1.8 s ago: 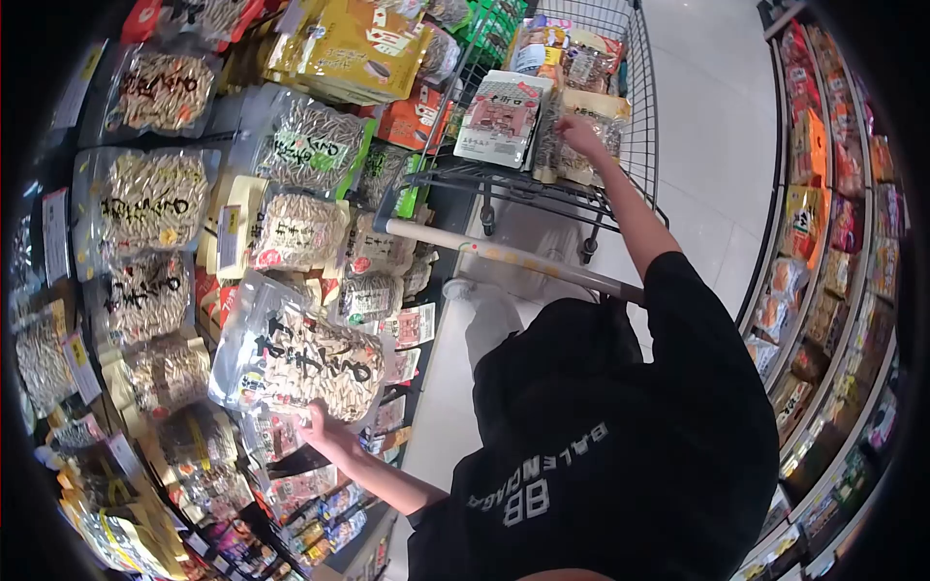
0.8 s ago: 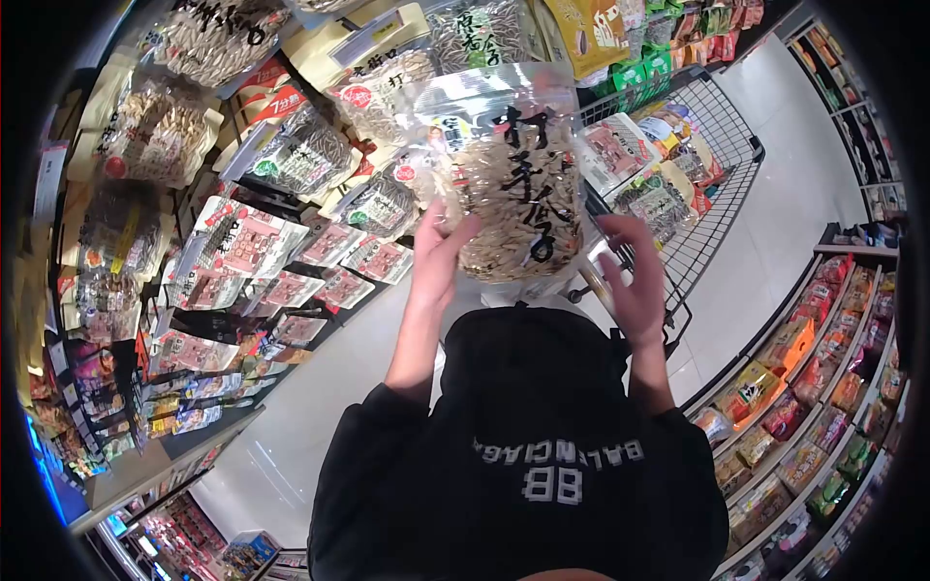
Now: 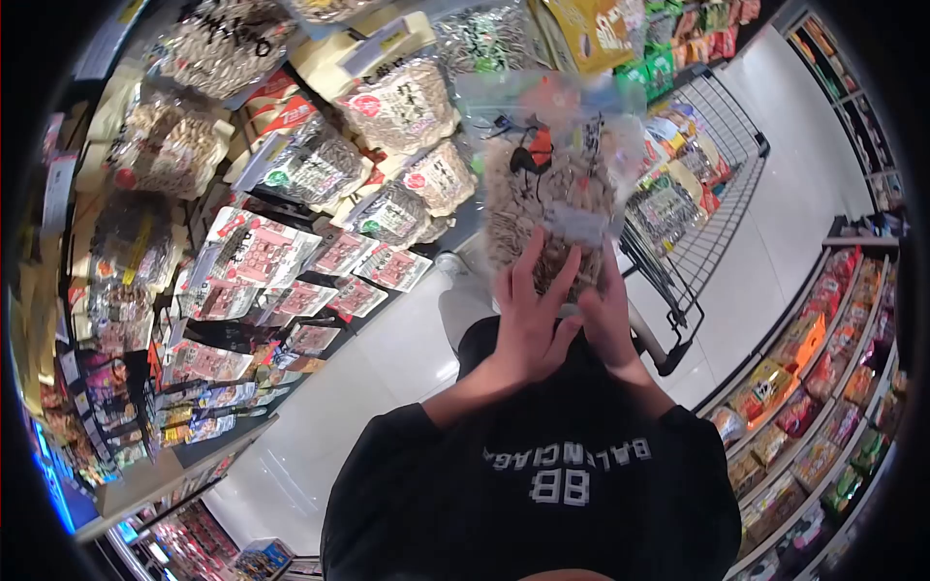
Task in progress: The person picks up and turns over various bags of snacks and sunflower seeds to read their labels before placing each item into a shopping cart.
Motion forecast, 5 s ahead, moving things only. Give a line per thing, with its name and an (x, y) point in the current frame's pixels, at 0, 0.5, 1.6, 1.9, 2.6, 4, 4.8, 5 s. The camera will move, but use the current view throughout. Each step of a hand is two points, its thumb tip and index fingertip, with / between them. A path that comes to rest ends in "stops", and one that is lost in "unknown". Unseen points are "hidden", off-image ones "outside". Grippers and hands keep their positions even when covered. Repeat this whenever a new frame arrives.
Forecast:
clear bag of pale seeds with black calligraphy: (549, 186) (563, 187) (566, 195) (570, 195) (562, 188) (670, 210) stops
left hand: (578, 309)/(573, 253) (481, 237)/(490, 207) (489, 227)/(524, 229) (492, 226)/(527, 228) (488, 223)/(520, 221) (576, 309)/(591, 265) (412, 131)/(363, 129) (422, 136)/(388, 125)
right hand: (571, 294)/(580, 227) (627, 241)/(603, 212) (631, 237)/(611, 207) (635, 239)/(613, 213) (629, 227)/(652, 198) (681, 224)/(683, 225) (694, 272)/(694, 263) (703, 284)/(700, 275)

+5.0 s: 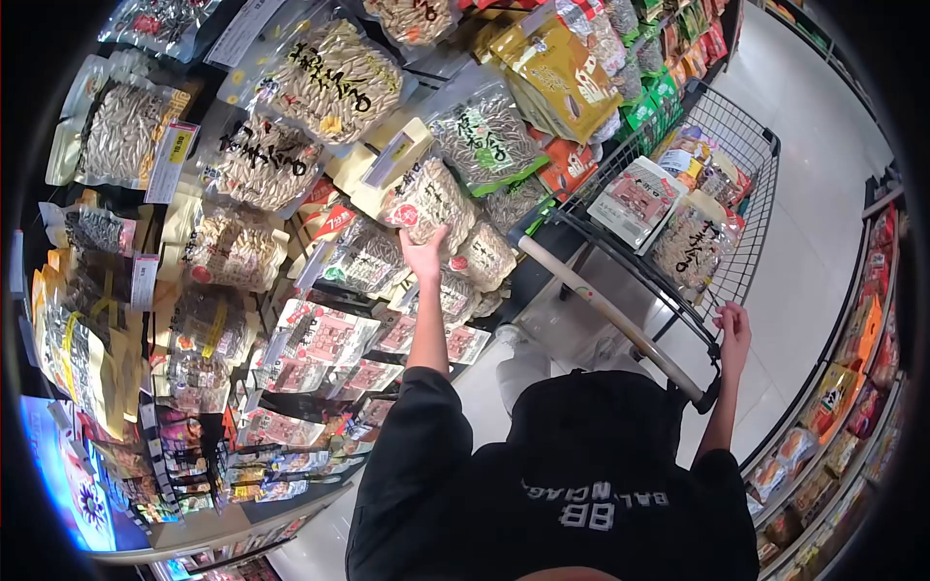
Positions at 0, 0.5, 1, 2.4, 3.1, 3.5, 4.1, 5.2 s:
cream bag of pale seeds with red dot: (424, 198) (479, 259) (472, 259) (478, 266) (546, 246) (561, 267) (566, 278) (569, 284)
left hand: (447, 228)/(418, 221) (477, 293)/(465, 277) (471, 307)/(456, 277) (470, 316)/(450, 282) (567, 350)/(549, 305) (519, 307)/(495, 278) (505, 311)/(525, 293) (507, 320)/(528, 303)
right hand: (728, 311)/(726, 303) (726, 304)/(727, 296) (670, 305)/(693, 324) (572, 335)/(571, 299) (576, 328)/(572, 284) (614, 302)/(591, 295) (628, 324)/(596, 301) (627, 337)/(594, 310)

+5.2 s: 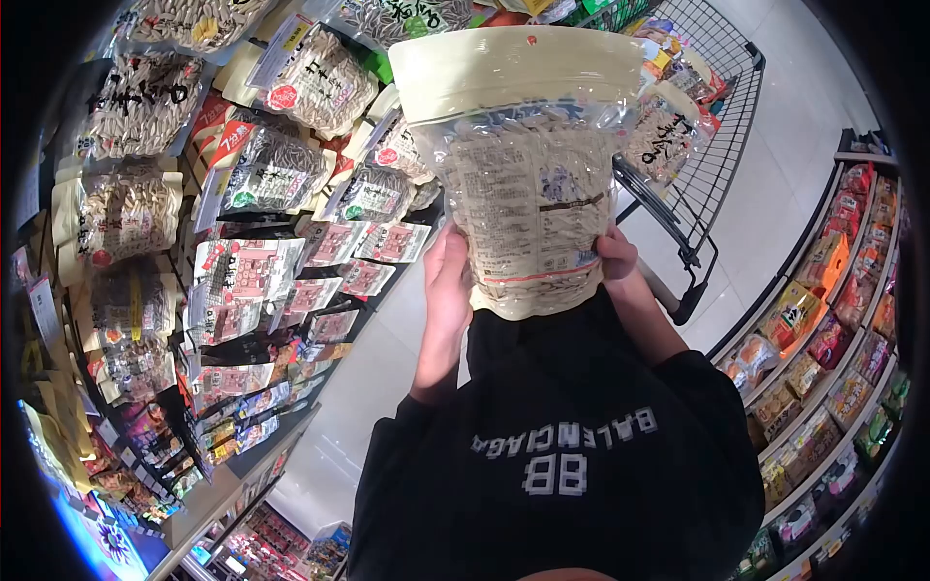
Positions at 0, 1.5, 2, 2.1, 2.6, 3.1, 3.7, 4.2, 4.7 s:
wire shopping cart: (671, 145) (662, 115) (676, 109) (674, 109) (659, 110) (695, 107) (691, 80) (685, 61) (703, 67)
cream bag of pale seeds with red dot: (523, 174) (697, 170) (699, 166) (703, 167) (730, 146) stops
clear seed bag with yellow flowers: (182, 15) (182, 15) (182, 15) (182, 15) (182, 15) (182, 15) outside outside outside
left hand: (448, 230)/(474, 202) (630, 262)/(633, 223) (633, 263)/(637, 231) (631, 268)/(633, 237) (627, 260)/(640, 237) (384, 21)/(360, 5) (224, 4)/(197, 21) (196, 34)/(200, 52) (223, 59)/(193, 88)
right hand: (603, 244)/(558, 207) (695, 161)/(707, 176) (690, 174)/(707, 181) (692, 177)/(711, 181) (633, 238)/(648, 220) (648, 232)/(662, 219) (656, 222)/(665, 214) (656, 218)/(664, 215) (678, 215)/(682, 209)

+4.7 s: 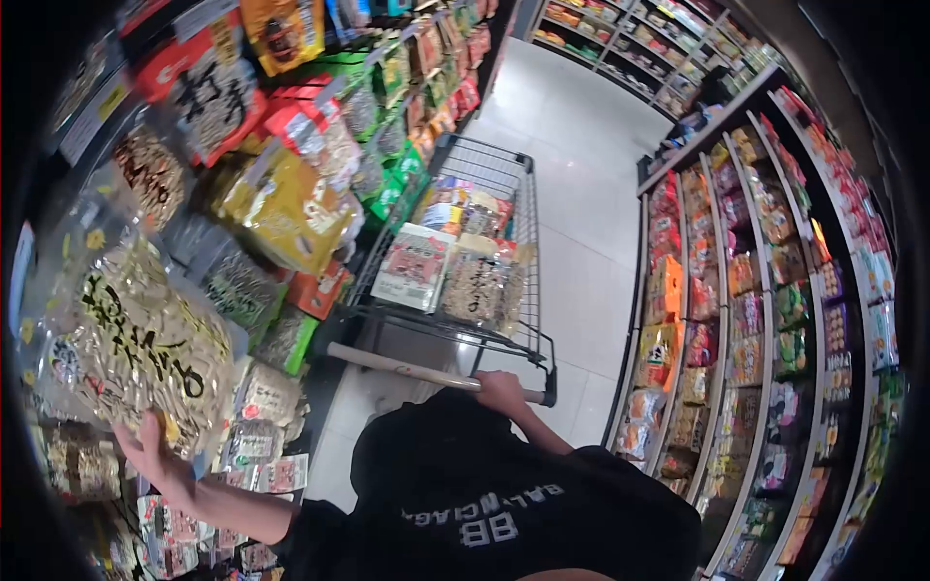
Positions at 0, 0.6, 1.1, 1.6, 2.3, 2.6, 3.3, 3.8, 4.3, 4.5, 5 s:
wire shopping cart: (450, 269) (481, 238) (469, 244) (456, 254) (395, 258) (395, 258) (395, 258) (398, 241) (394, 268) stops
clear seed bag with yellow flowers: (138, 334) (440, 339) (383, 307) (342, 320) (342, 311) (333, 293) (407, 266) (474, 241) (475, 250) (451, 259) (451, 259)
green-trimmed bag of dark sunflower seeds: (235, 283) (235, 283) (235, 283) (235, 283) (235, 283) (235, 283) (235, 283) (235, 283) (235, 283) (228, 294) (227, 302)
left hand: (148, 415)/(121, 406) (430, 398)/(407, 356) (381, 363)/(367, 331) (359, 361)/(354, 335) (361, 346)/(349, 320) (395, 372)/(377, 326) (387, 335)/(372, 315) (425, 353)/(422, 322) (282, 340)/(258, 339) (238, 326)/(211, 340) (238, 331)/(223, 342)
right hand: (475, 392)/(478, 383) (490, 365)/(494, 355) (495, 364)/(498, 363) (487, 364)/(492, 361) (411, 347)/(413, 312) (395, 338)/(398, 305) (473, 289)/(460, 282) (506, 238)/(510, 237) (502, 258)/(506, 257) (504, 253)/(506, 250) (492, 314)/(492, 307)

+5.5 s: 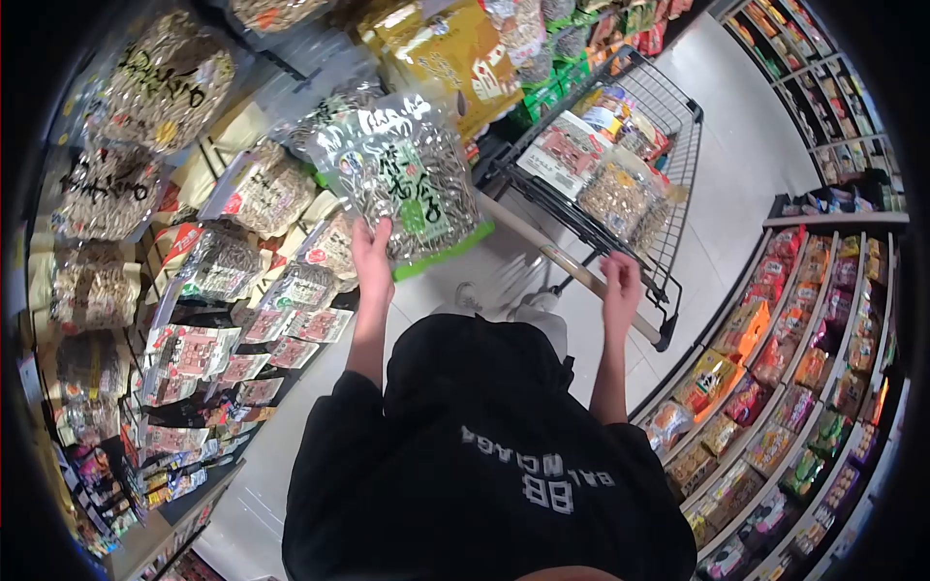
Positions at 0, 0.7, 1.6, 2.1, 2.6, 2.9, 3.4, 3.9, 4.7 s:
wire shopping cart: (589, 189) (589, 189) (589, 189) (589, 189) (589, 189) (589, 189) (589, 189) (606, 169) (590, 179)
green-trimmed bag of dark sunflower seeds: (404, 182) (476, 213) (499, 214) (496, 222) (509, 224) (513, 225) (597, 193) (645, 211) (645, 206)
left hand: (384, 220)/(379, 210) (447, 243)/(447, 221) (513, 307)/(519, 268) (432, 249)/(451, 246) (445, 250)/(461, 251) (451, 243)/(466, 245) (520, 255)/(517, 222) (519, 273)/(525, 226) (509, 267)/(518, 232)
right hand: (611, 262)/(611, 254) (521, 284)/(528, 261) (545, 282)/(526, 249) (569, 296)/(539, 243) (578, 295)/(545, 251) (578, 290)/(544, 257) (624, 246)/(627, 232) (639, 250)/(643, 257) (599, 300)/(614, 292)

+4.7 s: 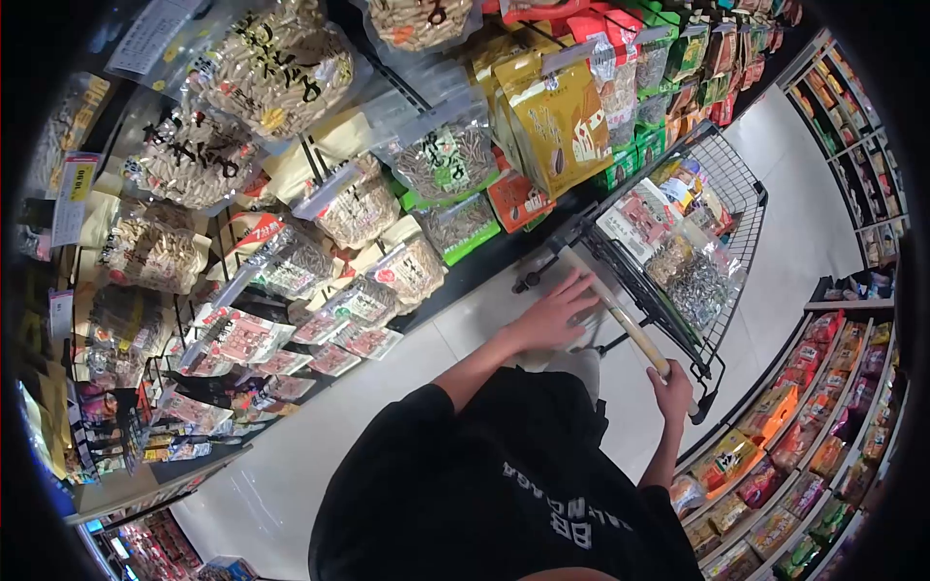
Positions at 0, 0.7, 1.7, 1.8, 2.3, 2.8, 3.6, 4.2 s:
wire shopping cart: (661, 254) (686, 246) (670, 251) stops
clear seed bag with orange peel design: (418, 17) outside (612, 252) (604, 266) (584, 270) (566, 257) (588, 242) (683, 244)
left hand: (580, 327)/(594, 297) (427, 10)/(409, 10) (588, 277)/(588, 265) (583, 292)/(581, 273) (547, 293)/(557, 279) (521, 270)/(538, 263) (602, 305)/(589, 268) (669, 268)/(661, 247)
right hand: (651, 370)/(665, 365) (654, 371)/(667, 369) (681, 327)/(679, 305) (678, 328)/(678, 304) (634, 331)/(635, 309) (608, 326)/(610, 304) (613, 313)/(609, 280) (708, 297)/(685, 278)

